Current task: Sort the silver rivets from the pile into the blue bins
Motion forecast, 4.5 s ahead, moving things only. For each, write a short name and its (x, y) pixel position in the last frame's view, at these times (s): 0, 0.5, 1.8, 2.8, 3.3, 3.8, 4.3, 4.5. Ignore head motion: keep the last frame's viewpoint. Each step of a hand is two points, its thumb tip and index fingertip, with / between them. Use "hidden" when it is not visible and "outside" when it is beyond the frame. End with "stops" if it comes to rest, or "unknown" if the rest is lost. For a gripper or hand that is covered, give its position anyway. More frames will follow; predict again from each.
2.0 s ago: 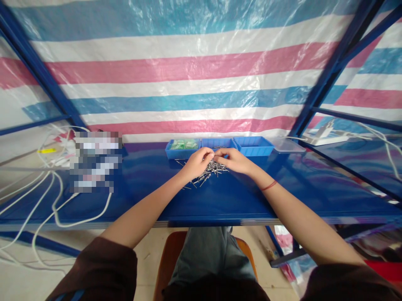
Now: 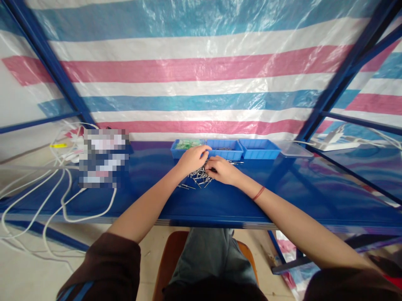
pile of silver rivets: (201, 176) (201, 176) (201, 176) (201, 176) (201, 176) (210, 171) stops
left hand: (207, 152)/(212, 151) (215, 158)/(214, 162) (218, 157)/(213, 158) (203, 168)/(205, 168) (208, 168)/(207, 165) (190, 188)/(184, 166) (195, 184)/(189, 161) (197, 185)/(193, 162)
right hand: (208, 170)/(209, 175) (218, 154)/(218, 154) (217, 155)/(215, 155) (230, 160)/(226, 163) (231, 173)/(230, 169) (235, 167)/(234, 166) (231, 172)/(229, 165) (229, 174)/(228, 165)

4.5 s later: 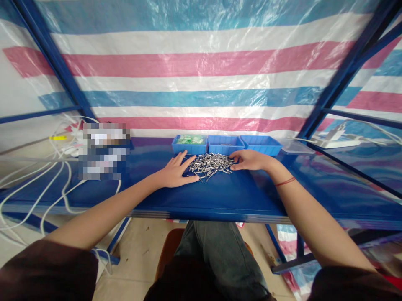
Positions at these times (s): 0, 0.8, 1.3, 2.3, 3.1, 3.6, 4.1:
silver rivet: hidden hidden (223, 160) (217, 144) hidden hidden hidden
silver rivet: hidden hidden hidden hidden hidden (234, 159) (223, 158)
left hand: (198, 179)/(194, 157) (204, 179)/(205, 158) (224, 163)/(222, 162) (214, 151)/(213, 147) (215, 164)/(216, 165) (215, 164)/(218, 161) (221, 160)/(221, 158)
right hand: (230, 169)/(229, 160) (233, 170)/(235, 170) (228, 164)/(227, 163) (221, 145)/(219, 146) (235, 169)/(232, 169) (236, 165)/(236, 165) (227, 164)/(224, 162)

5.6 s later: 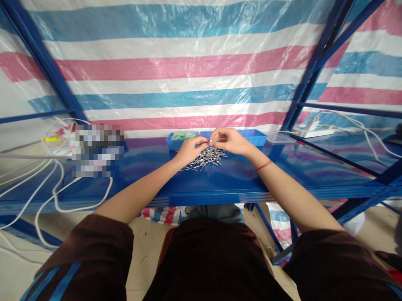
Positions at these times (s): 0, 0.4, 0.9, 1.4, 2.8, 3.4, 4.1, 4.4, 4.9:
silver rivet: hidden hidden hidden hidden (218, 143) (207, 136) hidden hidden hidden
left hand: (208, 144)/(210, 144) (202, 145)/(206, 144) (207, 146)/(210, 147) (213, 154)/(213, 148) (215, 143)/(216, 144) (196, 141)/(200, 142) (197, 152)/(199, 153) (200, 139)/(201, 139) (202, 140)/(202, 141)
right hand: (211, 146)/(212, 142) (220, 134)/(216, 131) (220, 159)/(221, 158) (223, 148)/(225, 150) (218, 146)/(217, 146) (211, 137)/(211, 141) (206, 147)/(205, 151) (201, 139)/(202, 141) (202, 135)/(201, 138)

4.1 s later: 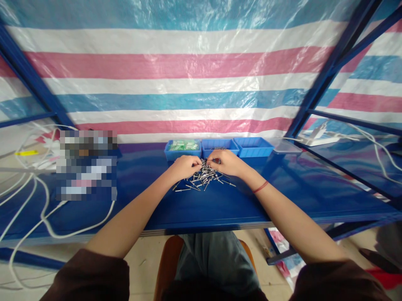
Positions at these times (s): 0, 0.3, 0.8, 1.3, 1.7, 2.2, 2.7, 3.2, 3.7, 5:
silver rivet: hidden hidden hidden hidden hidden hidden (207, 160) (207, 153) (211, 147) hidden
left hand: (199, 166)/(202, 167) (204, 154)/(205, 153) (207, 155)/(206, 155) (206, 154)/(204, 148) (201, 160)/(206, 161) (201, 170)/(201, 172) (203, 162)/(207, 160) (205, 153)/(205, 152) (204, 153)/(206, 151) (199, 158)/(203, 160)
right hand: (211, 163)/(209, 167) (206, 156)/(206, 156) (207, 153)/(205, 154) (211, 151)/(208, 155) (224, 147)/(222, 146) (214, 159)/(214, 165) (206, 163)/(205, 167) (205, 157)/(204, 161) (215, 143)/(216, 151) (208, 164)/(205, 167)

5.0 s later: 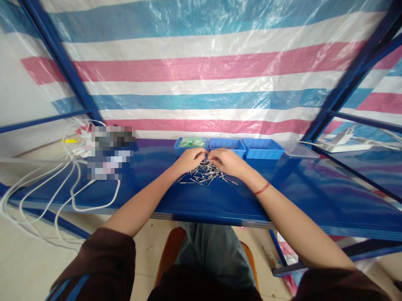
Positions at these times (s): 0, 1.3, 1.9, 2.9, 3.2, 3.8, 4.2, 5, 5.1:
silver rivet: (207, 156) (220, 140) hidden hidden hidden hidden hidden hidden hidden
left hand: (204, 155)/(208, 158) (209, 152)/(209, 148) (205, 162)/(207, 164) (207, 167)/(208, 169) (207, 166)/(208, 168) (205, 165)/(207, 165) (205, 165)/(208, 166) (210, 158)/(209, 161) (210, 158)/(209, 161)
right hand: (212, 161)/(209, 164) (223, 144)/(221, 147) (213, 166)/(208, 169) (215, 165)/(210, 169) (214, 163)/(211, 166) (216, 169)/(211, 171) (213, 168)/(213, 173) (208, 155)/(209, 156) (209, 154)/(209, 156)

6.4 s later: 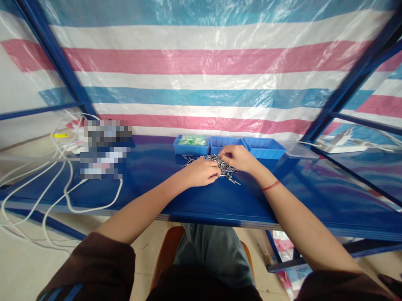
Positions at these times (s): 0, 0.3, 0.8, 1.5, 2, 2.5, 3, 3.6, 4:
left hand: (216, 176)/(218, 178) (203, 162)/(207, 162) (199, 165)/(204, 166) (203, 165)/(207, 165) (204, 165)/(207, 165) (204, 166)/(207, 166) (205, 166)/(207, 164) (205, 163)/(207, 163) (205, 162)/(208, 161)
right hand: (221, 155)/(221, 160) (223, 163)/(215, 166) (216, 163)/(212, 167) (214, 162)/(209, 165) (212, 161)/(209, 164) (212, 164)/(208, 163) (213, 163)/(212, 165) stops

